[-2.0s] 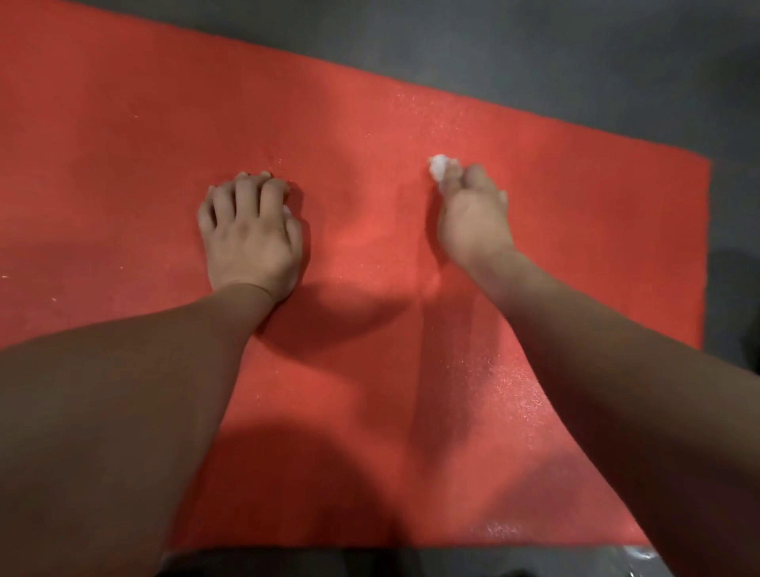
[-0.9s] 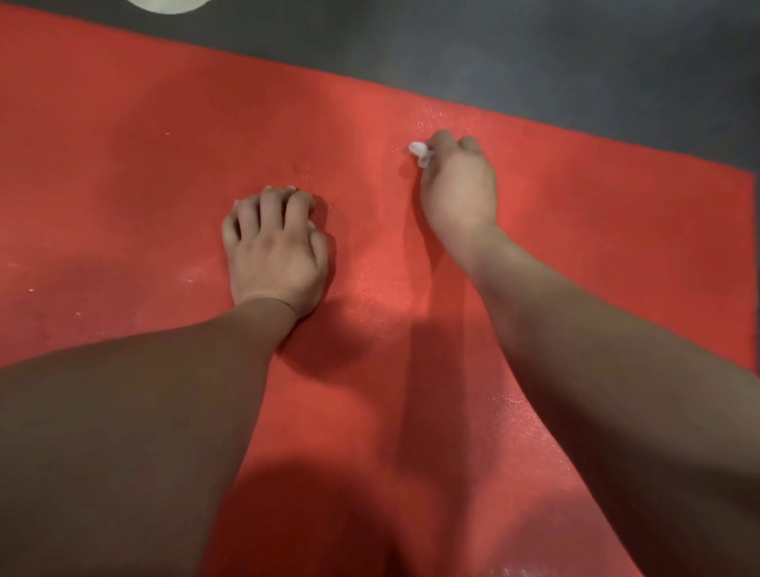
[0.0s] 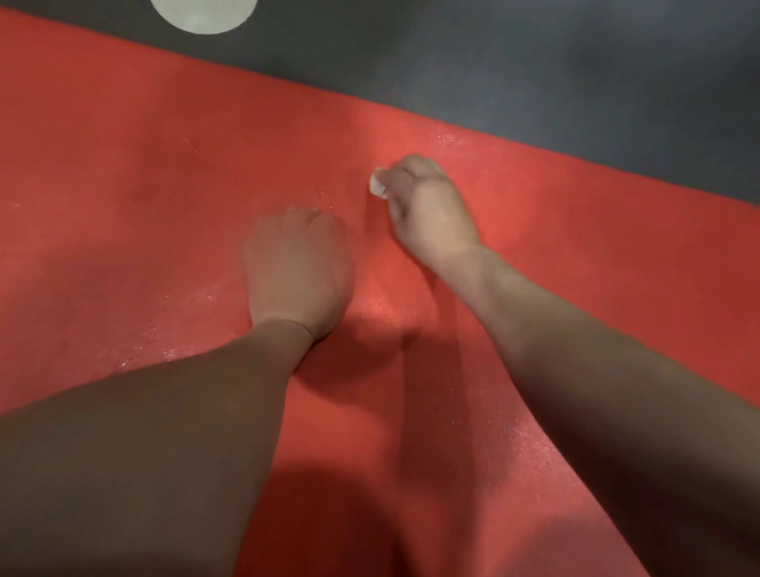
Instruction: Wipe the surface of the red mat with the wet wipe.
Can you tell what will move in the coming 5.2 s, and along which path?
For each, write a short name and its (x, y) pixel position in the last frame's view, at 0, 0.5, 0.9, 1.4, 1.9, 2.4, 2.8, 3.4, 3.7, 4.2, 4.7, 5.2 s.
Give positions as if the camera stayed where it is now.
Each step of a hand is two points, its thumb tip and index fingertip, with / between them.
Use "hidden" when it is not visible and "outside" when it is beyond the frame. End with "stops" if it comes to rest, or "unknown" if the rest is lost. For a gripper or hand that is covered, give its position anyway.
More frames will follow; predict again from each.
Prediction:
white wet wipe: (378, 184) (432, 127) (442, 131) (413, 172) (452, 202) (455, 229) (415, 367) (436, 468) (428, 412) (394, 272) (381, 259) (340, 269)
left hand: (328, 253)/(323, 226) (328, 255)/(324, 228) (327, 254)/(325, 227) (326, 255)/(323, 228) (326, 254)/(321, 229) (328, 254)/(323, 231) (331, 263)/(328, 234) (145, 497)/(140, 512) (148, 458)/(147, 457) (273, 321)/(268, 264) (290, 324)/(274, 213) (278, 328)/(255, 214)
right hand: (400, 197)/(381, 189) (444, 137)/(431, 137) (454, 146)/(446, 148) (434, 187)/(420, 185) (472, 221)/(460, 210) (471, 247)/(462, 237) (431, 372)/(419, 363) (458, 432)/(424, 437) (444, 388)/(416, 391) (406, 264)/(399, 258) (397, 268)/(388, 257) (361, 284)/(348, 282)

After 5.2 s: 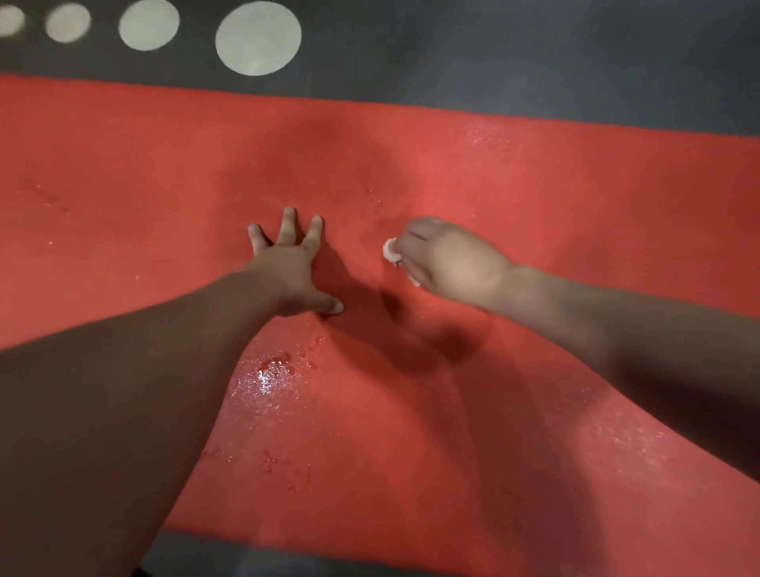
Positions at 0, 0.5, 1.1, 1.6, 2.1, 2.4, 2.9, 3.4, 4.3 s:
white wet wipe: (392, 251) (384, 241) (396, 161) (368, 163) (426, 120) (450, 105) (409, 96) (358, 117) (364, 172)
left hand: (343, 309)/(315, 213) (342, 309)/(316, 214) (343, 309)/(318, 215) (339, 309)/(320, 216) (340, 307)/(320, 216) (338, 308)/(318, 215) (339, 308)/(318, 215) (338, 308)/(319, 216) (338, 308)/(297, 214)
right hand: (412, 262)/(400, 262) (406, 249)/(390, 248) (418, 167)/(404, 166) (382, 171)/(371, 172) (440, 126)/(437, 121) (466, 112)/(466, 106) (428, 101)/(424, 94) (378, 125)/(363, 119) (384, 186)/(370, 184)

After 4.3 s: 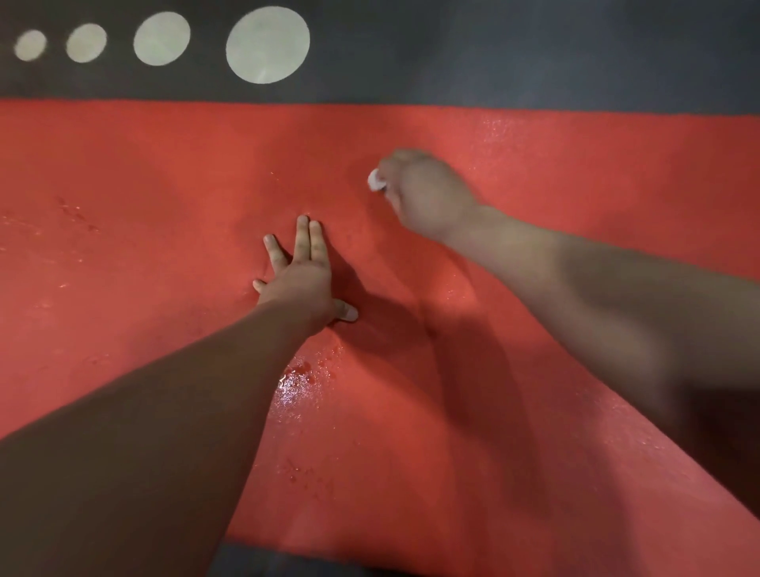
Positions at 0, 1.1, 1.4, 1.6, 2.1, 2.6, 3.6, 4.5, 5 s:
white wet wipe: (376, 180) (382, 319) (413, 249) (412, 312) (426, 328) (444, 308) (472, 259) (456, 282) (482, 307)
left hand: (355, 318)/(311, 224) (355, 318)/(312, 223) (355, 319)/(310, 221) (356, 315)/(308, 221) (370, 375)/(332, 271) (367, 376)/(330, 272) (369, 375)/(332, 271) (369, 374)/(331, 270) (346, 402)/(304, 314)
right hand: (398, 193)/(383, 191) (405, 332)/(393, 329) (436, 267)/(424, 260) (435, 328)/(424, 320) (453, 344)/(437, 336) (462, 322)/(453, 313) (471, 268)/(475, 259) (458, 284)/(462, 280) (495, 313)/(489, 308)

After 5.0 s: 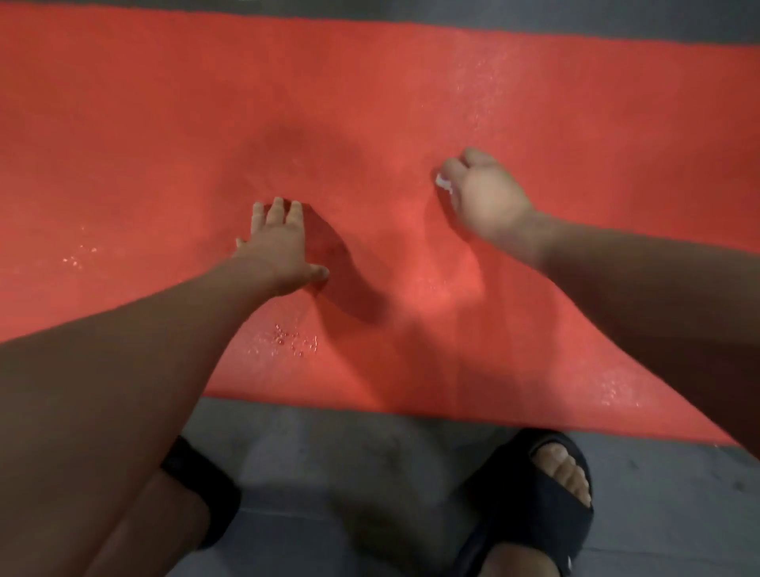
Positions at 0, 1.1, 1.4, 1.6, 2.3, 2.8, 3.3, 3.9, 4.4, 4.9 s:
white wet wipe: (444, 183) (381, 322) (402, 274) (389, 297) (400, 257) (391, 321) (409, 335) (388, 402) (362, 391) (354, 318)
left hand: (329, 273)/(290, 197) (325, 335)/(301, 240) (325, 335)/(302, 242) (325, 336)/(300, 243) (325, 336)/(301, 241) (324, 337)/(300, 244) (323, 335)/(299, 242) (292, 357)/(259, 274) stops
right hand: (455, 186)/(449, 185) (396, 333)/(389, 333) (406, 281)/(411, 278) (402, 305)/(401, 299) (402, 259)/(407, 249) (398, 327)/(399, 323) (420, 343)/(417, 338) (404, 412)/(400, 405) (370, 391)/(373, 386) (365, 322)/(365, 317)

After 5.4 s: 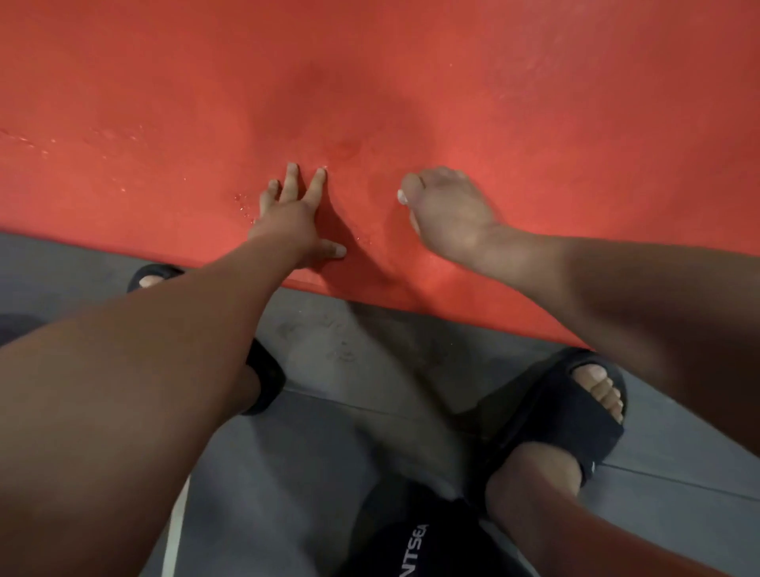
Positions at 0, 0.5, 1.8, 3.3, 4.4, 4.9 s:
white wet wipe: (403, 196) (373, 230) (364, 300) (388, 202) (378, 110) (366, 158)
left hand: (342, 256)/(319, 168) (319, 253)/(317, 168) (318, 253)/(317, 168) (339, 221)/(317, 120) stops
right hand: (422, 209)/(415, 200) (388, 242)/(386, 237) (373, 307)/(373, 305) (403, 210)/(399, 208) (387, 112)/(390, 116) (377, 161)/(377, 162)

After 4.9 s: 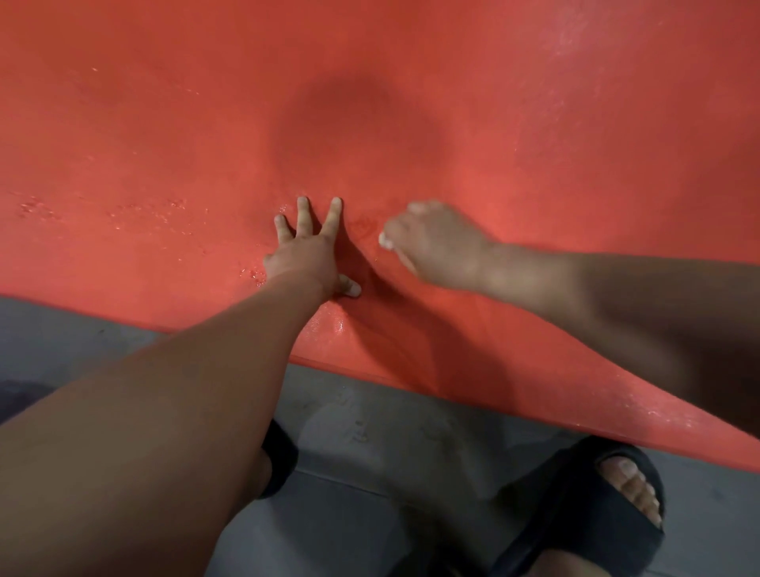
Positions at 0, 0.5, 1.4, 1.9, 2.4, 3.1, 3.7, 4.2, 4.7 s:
white wet wipe: (385, 240) (447, 142) (422, 219) (418, 211) (400, 201) (427, 70) (413, 89) (443, 112) (455, 143)
left hand: (356, 295)/(337, 196) (366, 253)/(326, 185) (368, 236)/(350, 134) stops
right hand: (396, 244)/(396, 243) (457, 141)/(468, 143) (431, 219)/(433, 226) (428, 219)/(434, 217) (410, 205)/(409, 206) (436, 68)/(443, 71) (421, 90)/(426, 96) (454, 120)/(455, 119) (467, 159)/(465, 153)

